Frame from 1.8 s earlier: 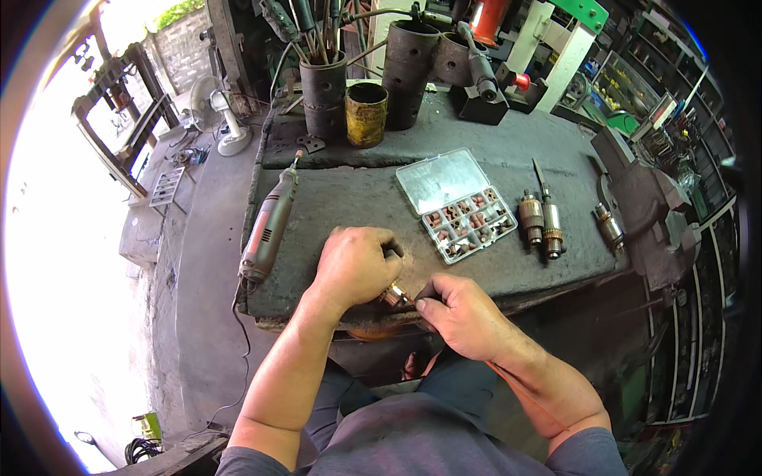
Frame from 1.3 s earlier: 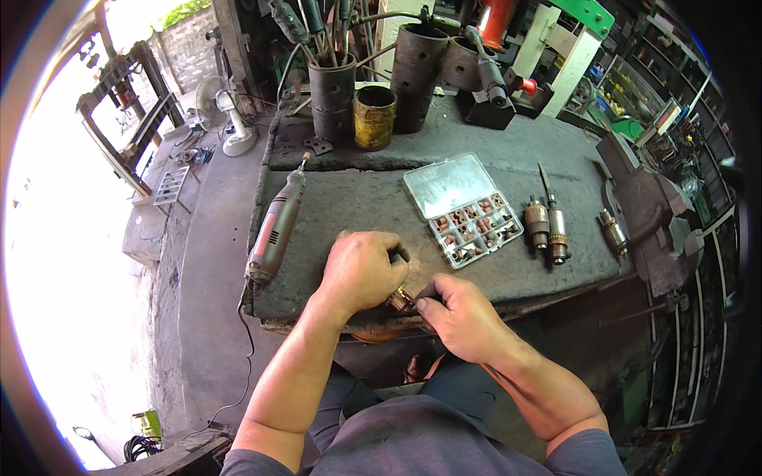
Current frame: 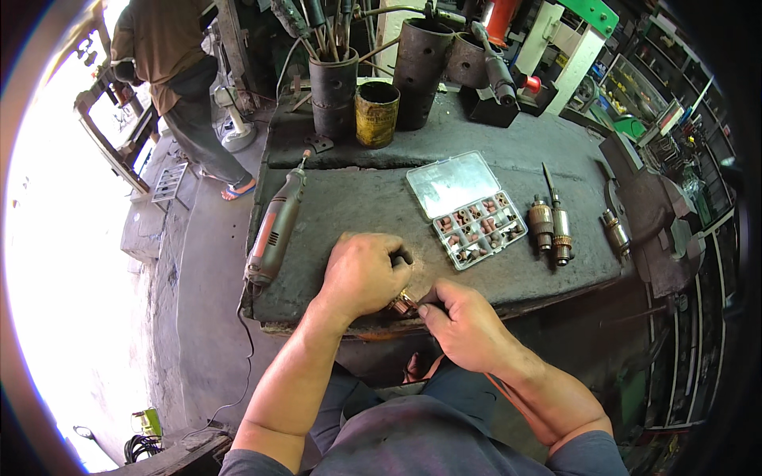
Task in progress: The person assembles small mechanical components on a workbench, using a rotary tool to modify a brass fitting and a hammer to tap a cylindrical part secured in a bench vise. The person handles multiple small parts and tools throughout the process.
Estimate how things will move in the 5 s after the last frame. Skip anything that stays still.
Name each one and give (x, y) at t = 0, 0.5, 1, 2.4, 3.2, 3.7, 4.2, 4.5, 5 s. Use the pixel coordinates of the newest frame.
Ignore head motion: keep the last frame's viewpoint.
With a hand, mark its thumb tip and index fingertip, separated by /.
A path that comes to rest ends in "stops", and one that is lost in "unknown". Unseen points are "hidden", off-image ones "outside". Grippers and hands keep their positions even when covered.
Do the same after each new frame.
small motor armature with copper commutator: (401, 302) (400, 304) (399, 305) (397, 305) (394, 300) (395, 303) (395, 303) (393, 303) (383, 296)
thin orange hacksaw blade: (417, 307) (413, 307) (422, 317) (414, 312) (413, 310) (414, 307) (414, 310) (412, 309) (401, 307)
left hand: (400, 263)/(399, 255) (398, 264)/(399, 258) (393, 268)/(396, 263) (388, 270)/(394, 265) (381, 268)/(395, 254) (382, 271)/(391, 260) (380, 271)/(390, 262) (378, 270)/(388, 261) (390, 259)/(387, 252)
right hand: (420, 304)/(425, 306) (422, 309)/(427, 311) (430, 319)/(433, 323) (420, 314)/(428, 318) (418, 312)/(422, 319) (415, 309)/(420, 313) (417, 310)/(422, 313) (413, 308)/(421, 311) (405, 307)/(413, 308)

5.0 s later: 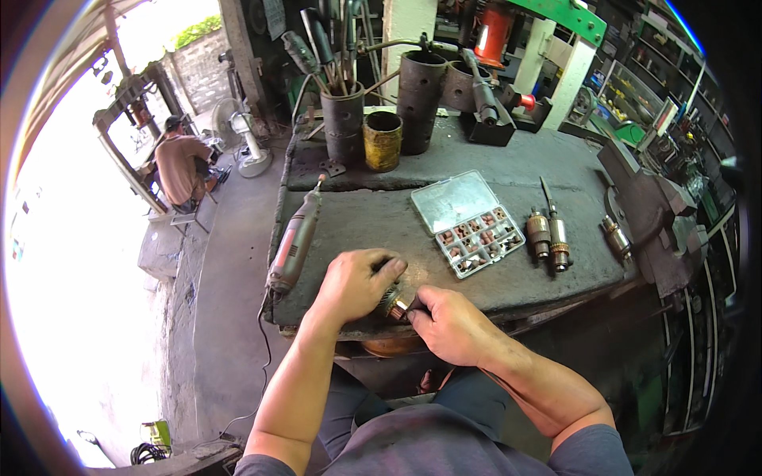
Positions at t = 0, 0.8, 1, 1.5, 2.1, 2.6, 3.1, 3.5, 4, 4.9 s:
thin orange hacksaw blade: (407, 312) (423, 317) (417, 316) (412, 312) (413, 314) (418, 317) (414, 318) (411, 314) (415, 319) (417, 319)
right hand: (411, 311)/(419, 313) (426, 318)/(432, 316) (425, 318)/(430, 321) (419, 314)/(425, 315) (417, 315)/(425, 316) (425, 319)/(431, 322) (415, 317)/(421, 323) (414, 313)/(419, 316) (417, 318)/(424, 320) (422, 319)/(430, 322)

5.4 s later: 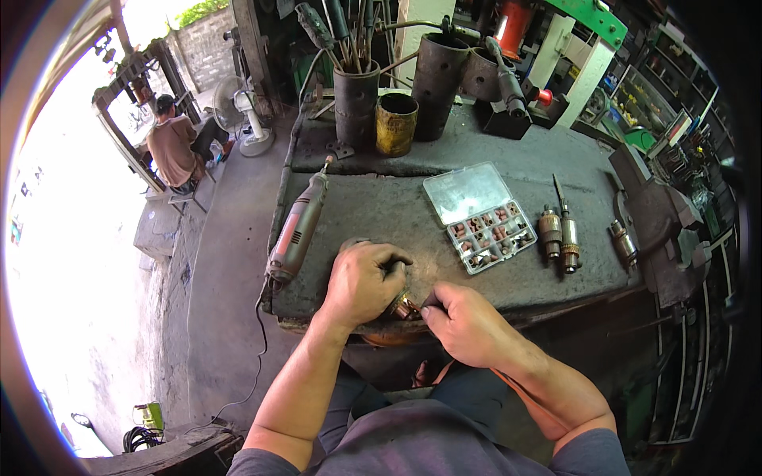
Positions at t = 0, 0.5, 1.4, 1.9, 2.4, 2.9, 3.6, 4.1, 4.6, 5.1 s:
thin orange hacksaw blade: (419, 309) (418, 308) (471, 390) (469, 384) (466, 377) (435, 347) (431, 306) stops
left hand: (398, 267)/(403, 260) (399, 268)/(403, 260) (397, 265)/(400, 259) (392, 266)/(396, 260) (402, 257)/(395, 247) (406, 259)/(406, 251) (415, 265)/(412, 258) (410, 267)/(410, 261) stops
right hand: (426, 310)/(430, 312) (424, 309)/(430, 311) (466, 391)/(470, 389) (467, 384)/(468, 391) (465, 380)/(464, 378) (444, 358)/(444, 348) (437, 307)/(438, 313) (430, 305)/(431, 312) stops

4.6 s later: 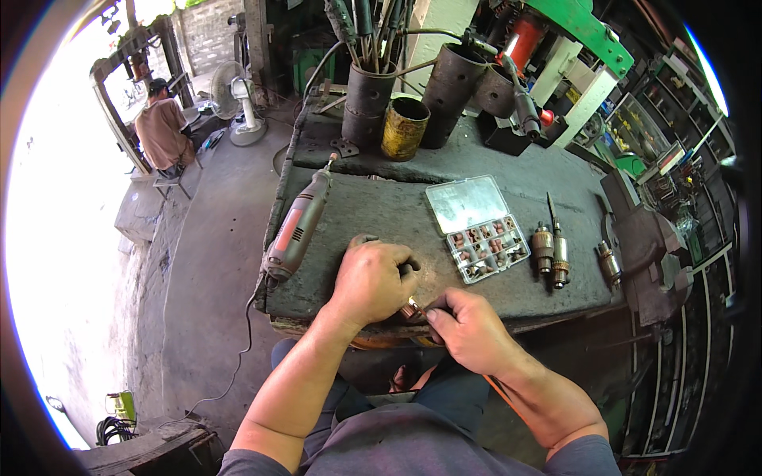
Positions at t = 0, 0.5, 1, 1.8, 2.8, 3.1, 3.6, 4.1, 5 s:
left hand: (408, 270)/(409, 266) (407, 269)/(407, 264) (404, 271)/(406, 265) (398, 272)/(405, 265) (402, 275)/(407, 270) (397, 274)/(404, 268) (397, 272)/(404, 266) (395, 277)/(399, 269) (395, 278)/(392, 277)

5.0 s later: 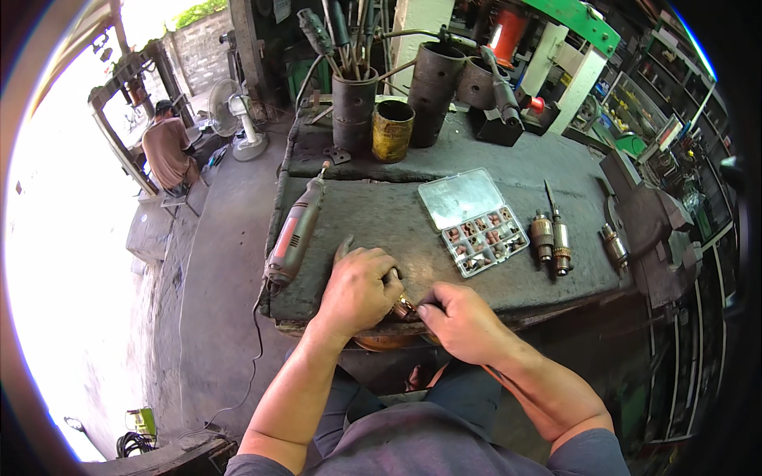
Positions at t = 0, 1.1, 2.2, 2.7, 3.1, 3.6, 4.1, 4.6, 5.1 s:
left hand: (393, 276)/(391, 276) (405, 269)/(402, 262) (395, 274)/(399, 268) (395, 274)/(399, 268) (397, 274)/(399, 267) (396, 274)/(400, 269) (398, 273)/(401, 269) (402, 278)/(404, 273) (398, 282)/(399, 278)

